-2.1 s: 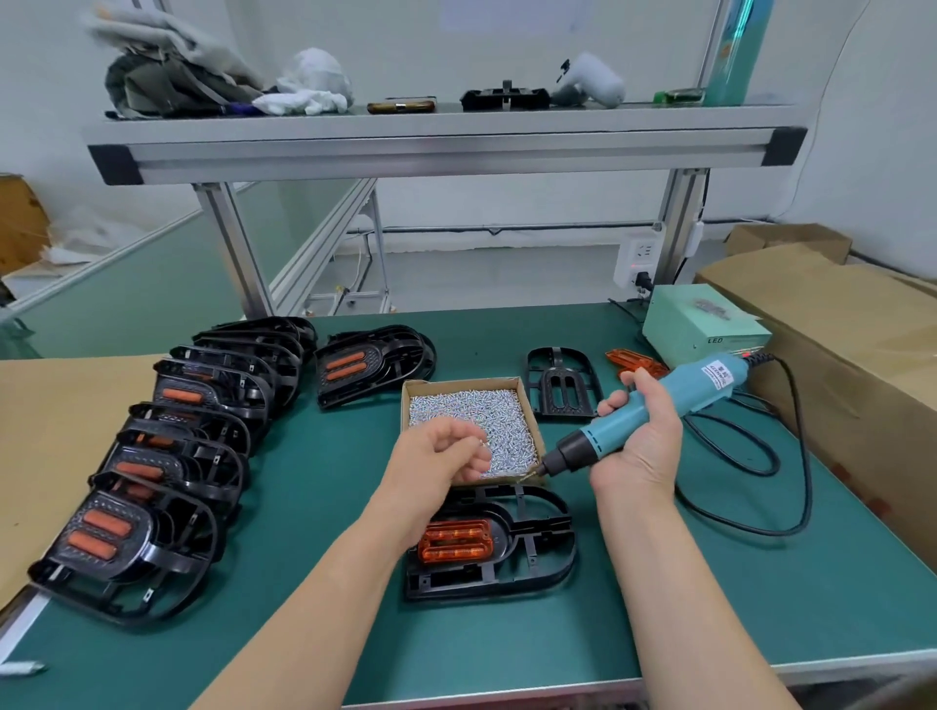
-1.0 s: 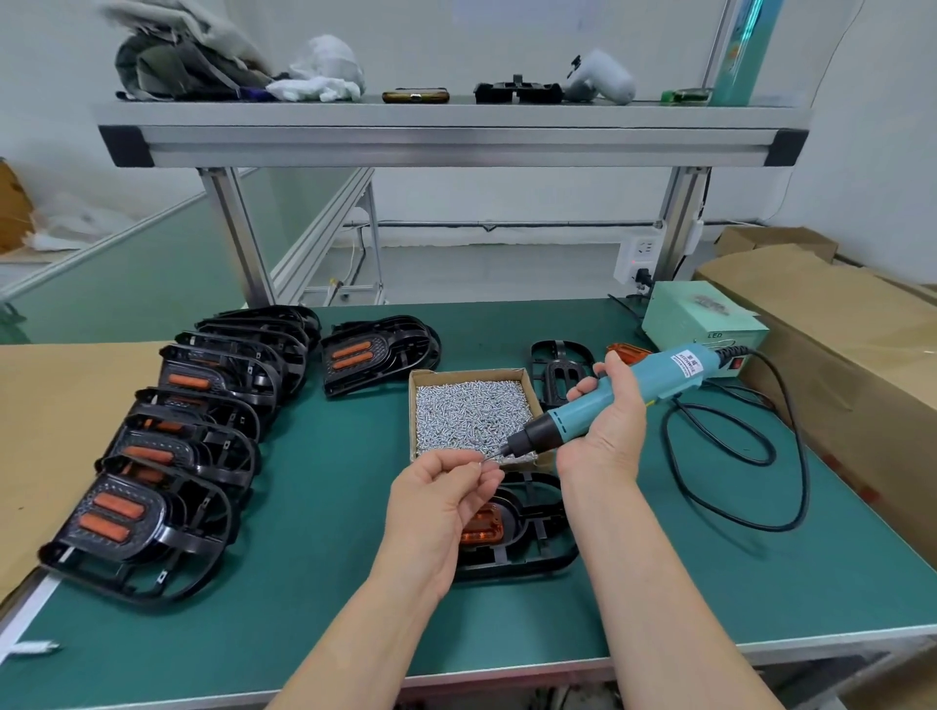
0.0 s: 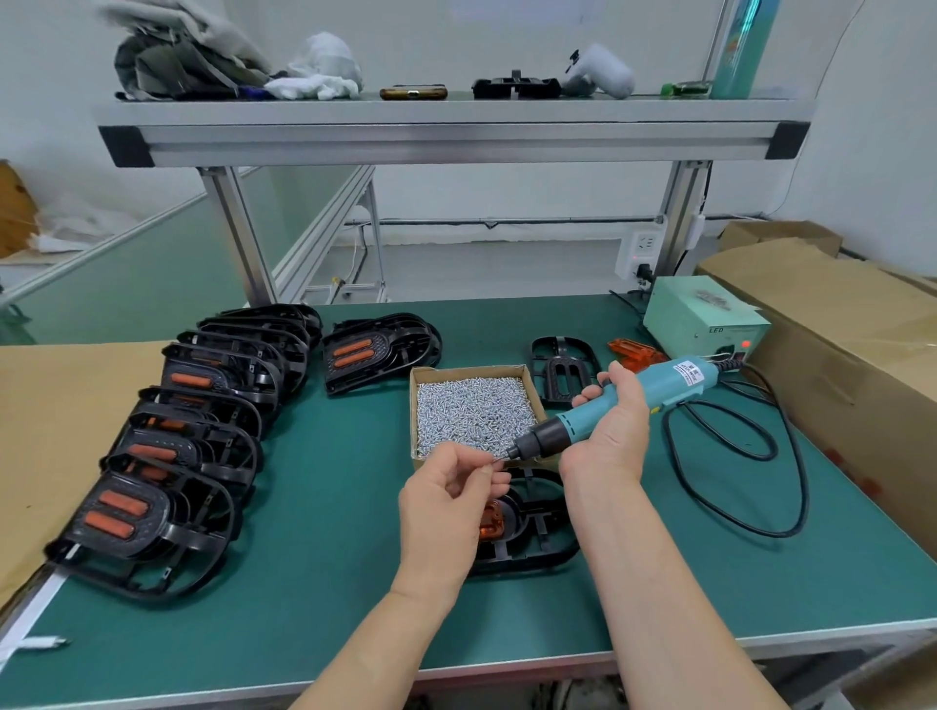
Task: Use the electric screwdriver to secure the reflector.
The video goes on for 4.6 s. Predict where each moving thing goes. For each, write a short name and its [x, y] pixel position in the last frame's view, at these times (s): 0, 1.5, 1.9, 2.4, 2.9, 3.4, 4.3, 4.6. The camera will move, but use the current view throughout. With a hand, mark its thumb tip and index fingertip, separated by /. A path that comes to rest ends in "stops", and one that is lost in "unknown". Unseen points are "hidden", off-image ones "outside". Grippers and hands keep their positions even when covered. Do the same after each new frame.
teal electric screwdriver: [612, 407] [624, 391] [596, 387] [591, 387] [563, 379] [575, 394] [649, 385] [652, 389]
small silver screw: [495, 463] [501, 502] [498, 512] hidden hidden hidden hidden hidden
left hand: [482, 469]/[492, 463] [478, 524]/[483, 526] [482, 521]/[486, 534] [481, 522]/[484, 536] [481, 517]/[484, 534] [478, 517]/[477, 542] [463, 432]/[477, 442] [447, 433]/[467, 444]
right hand: [599, 361]/[602, 377] [583, 361]/[594, 380] [550, 368]/[559, 384] [543, 372]/[550, 391] [513, 372]/[524, 399] [518, 381]/[526, 397] [602, 355]/[610, 370] [608, 358]/[617, 373]

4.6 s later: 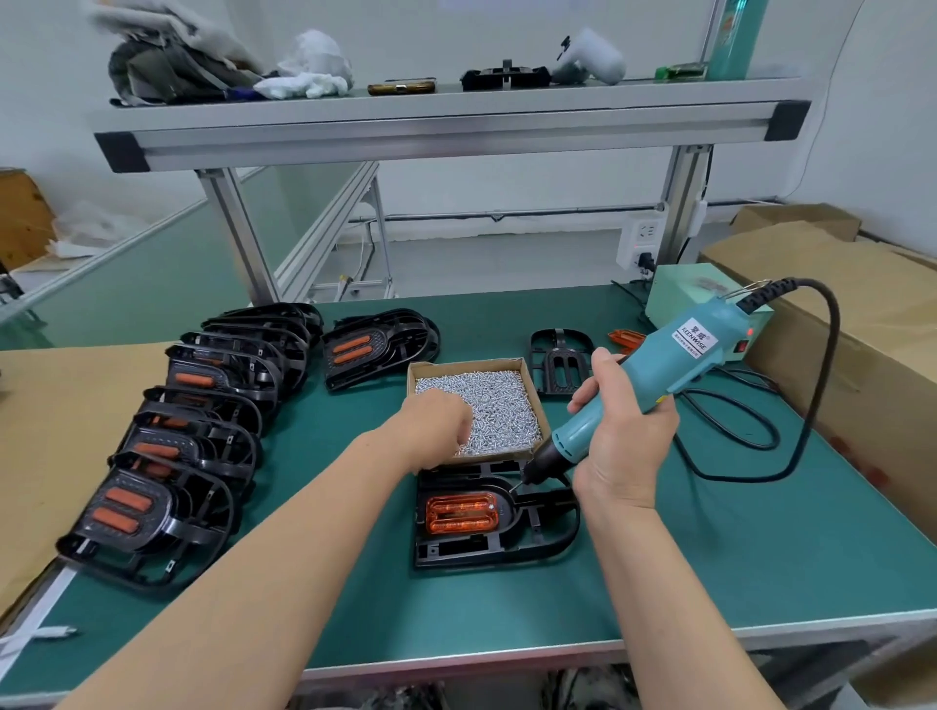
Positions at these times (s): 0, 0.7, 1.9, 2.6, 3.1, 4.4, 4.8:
teal electric screwdriver: [638, 381] [637, 384] [618, 364] [596, 375] [561, 362] [480, 379] [464, 384]
small silver screw: hidden hidden [476, 458] [468, 461] [437, 461] hidden hidden
left hand: [442, 428]/[463, 439] [453, 410]/[453, 412] [473, 461]/[469, 444] [465, 469]/[454, 438] [428, 461]/[430, 433] [455, 547]/[428, 511] [455, 547]/[428, 512]
right hand: [595, 350]/[603, 365] [597, 354]/[606, 370] [583, 317]/[586, 329] [568, 329]/[578, 347] [530, 322]/[546, 340] [451, 362]/[460, 374] [436, 365]/[442, 382]

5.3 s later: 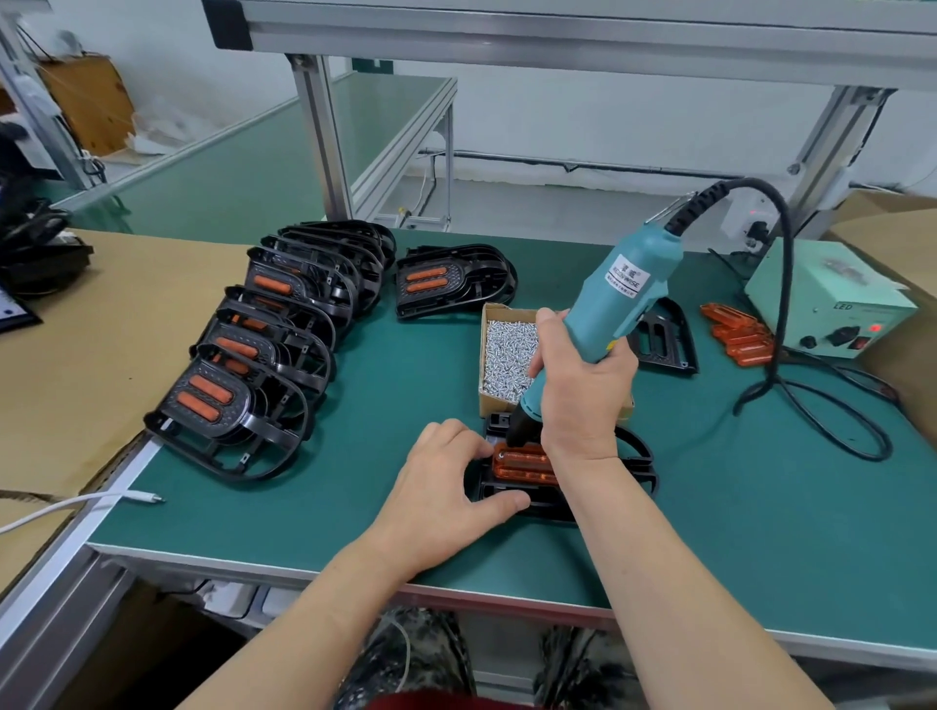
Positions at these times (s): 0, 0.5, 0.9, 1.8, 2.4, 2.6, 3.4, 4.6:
teal electric screwdriver: [593, 328] [616, 342] [753, 350] [721, 396] [724, 404] stops
black bracket with orange reflector: [561, 473] [561, 473] [561, 473] [573, 475] [563, 462] [562, 441] [557, 424] [459, 282]
left hand: [527, 494]/[494, 459] [525, 499]/[497, 463] [527, 505]/[513, 453] [563, 522]/[554, 487] [555, 490]/[547, 455] [548, 449]/[536, 418] [515, 398]/[490, 367] [411, 310]/[421, 312]
right hand: [543, 315]/[554, 332] [557, 315]/[564, 333] [778, 308]/[739, 325] [702, 380]/[677, 404] [653, 401]/[646, 427] [645, 399]/[644, 423] [633, 408]/[620, 398] [600, 414]/[603, 436]

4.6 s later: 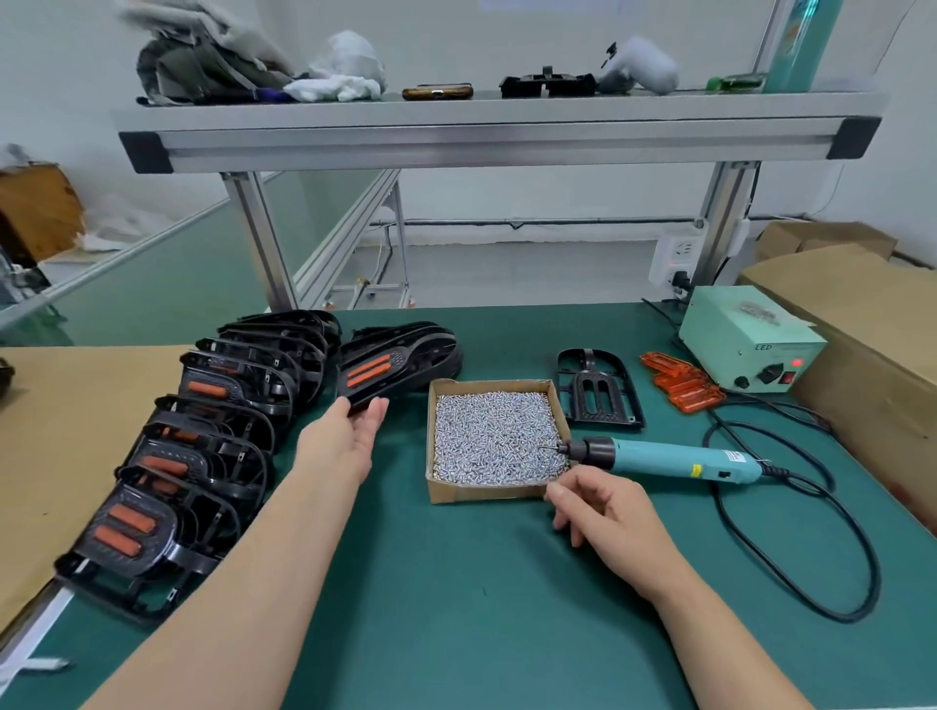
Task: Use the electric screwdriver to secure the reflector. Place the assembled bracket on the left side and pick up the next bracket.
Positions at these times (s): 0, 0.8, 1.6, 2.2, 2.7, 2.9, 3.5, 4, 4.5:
black plastic bracket: [597, 388] [597, 388] [597, 388] [597, 385] [594, 368] [600, 359] [556, 385] [528, 473] [513, 543]
left hand: [350, 397]/[361, 397] [378, 414]/[378, 414] [423, 446]/[429, 444] [441, 458]/[452, 435] [438, 457]/[445, 430] [438, 456]/[435, 425] [544, 427]/[523, 380] [453, 487]/[461, 488] [440, 551]/[442, 556]
right hand: [547, 485]/[553, 508] [547, 485]/[551, 505] [593, 453]/[586, 470] [625, 431]/[625, 408] [638, 385]/[630, 378] [641, 356]/[632, 347] [590, 348]/[572, 331] [562, 434]/[554, 403] [529, 616]/[517, 486]

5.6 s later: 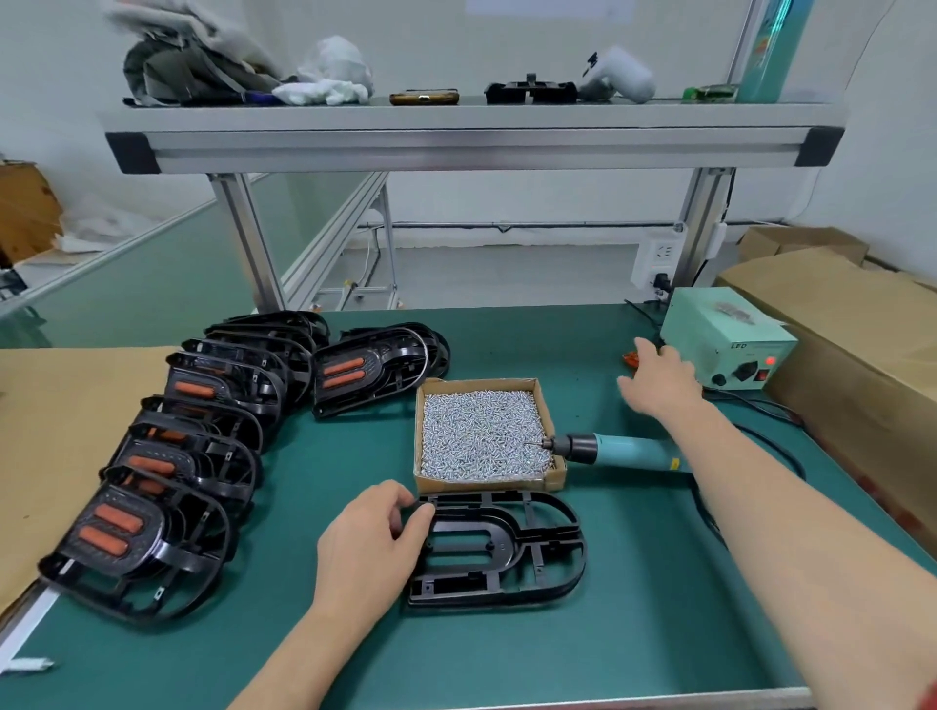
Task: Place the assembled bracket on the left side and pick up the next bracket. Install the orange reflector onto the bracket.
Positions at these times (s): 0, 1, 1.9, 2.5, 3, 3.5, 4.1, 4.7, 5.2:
orange reflector: [638, 360] [594, 365] [470, 497] [469, 507] [472, 485] [461, 511] [475, 530] [459, 542] [459, 553]
left hand: [424, 504]/[408, 518] [419, 498]/[407, 517] [458, 516]/[430, 454] [463, 527]/[447, 479] [474, 505]/[463, 447] [456, 478]/[482, 463] [476, 494]/[476, 457] [430, 542]/[438, 531] [439, 557]/[441, 552]
right hand: [624, 378]/[641, 342] [614, 380]/[611, 378] [503, 516]/[496, 508] [502, 524]/[503, 508] [510, 509]/[510, 509] [513, 517]/[510, 499] [498, 548]/[481, 501] [474, 550]/[458, 508] [483, 536]/[477, 535]

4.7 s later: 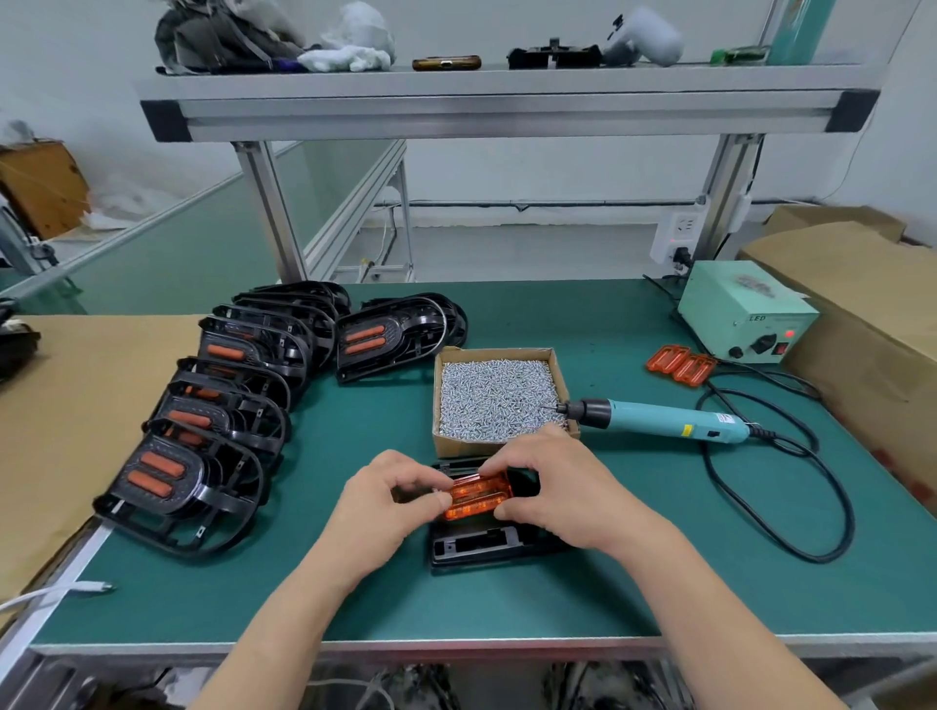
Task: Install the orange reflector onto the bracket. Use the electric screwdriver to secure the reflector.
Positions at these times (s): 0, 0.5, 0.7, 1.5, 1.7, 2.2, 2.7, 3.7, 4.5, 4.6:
teal electric screwdriver: [657, 422] [657, 422] [657, 422] [657, 422] [657, 422] [669, 414] [647, 360] [641, 374] [659, 379] [664, 379]
black plastic bracket: [509, 517] [509, 517] [509, 517] [509, 517] [509, 517] [513, 491] [513, 488] [517, 495] stops
left hand: [448, 495]/[456, 484] [457, 510]/[459, 505] [456, 509]/[457, 509] [496, 542]/[475, 498] [493, 544]/[471, 502] [494, 544]/[475, 490] [480, 501]/[466, 458] [486, 398]/[495, 402] [508, 445]/[509, 436] [503, 451]/[505, 443]
right hand: [490, 504]/[475, 465] [498, 492]/[493, 491] [497, 492]/[495, 493] [647, 446]/[656, 446] [654, 430]/[648, 430] [636, 395]/[652, 397] [654, 321]/[634, 341] [639, 339]/[619, 351] [643, 336]/[631, 343] [648, 335]/[639, 342]

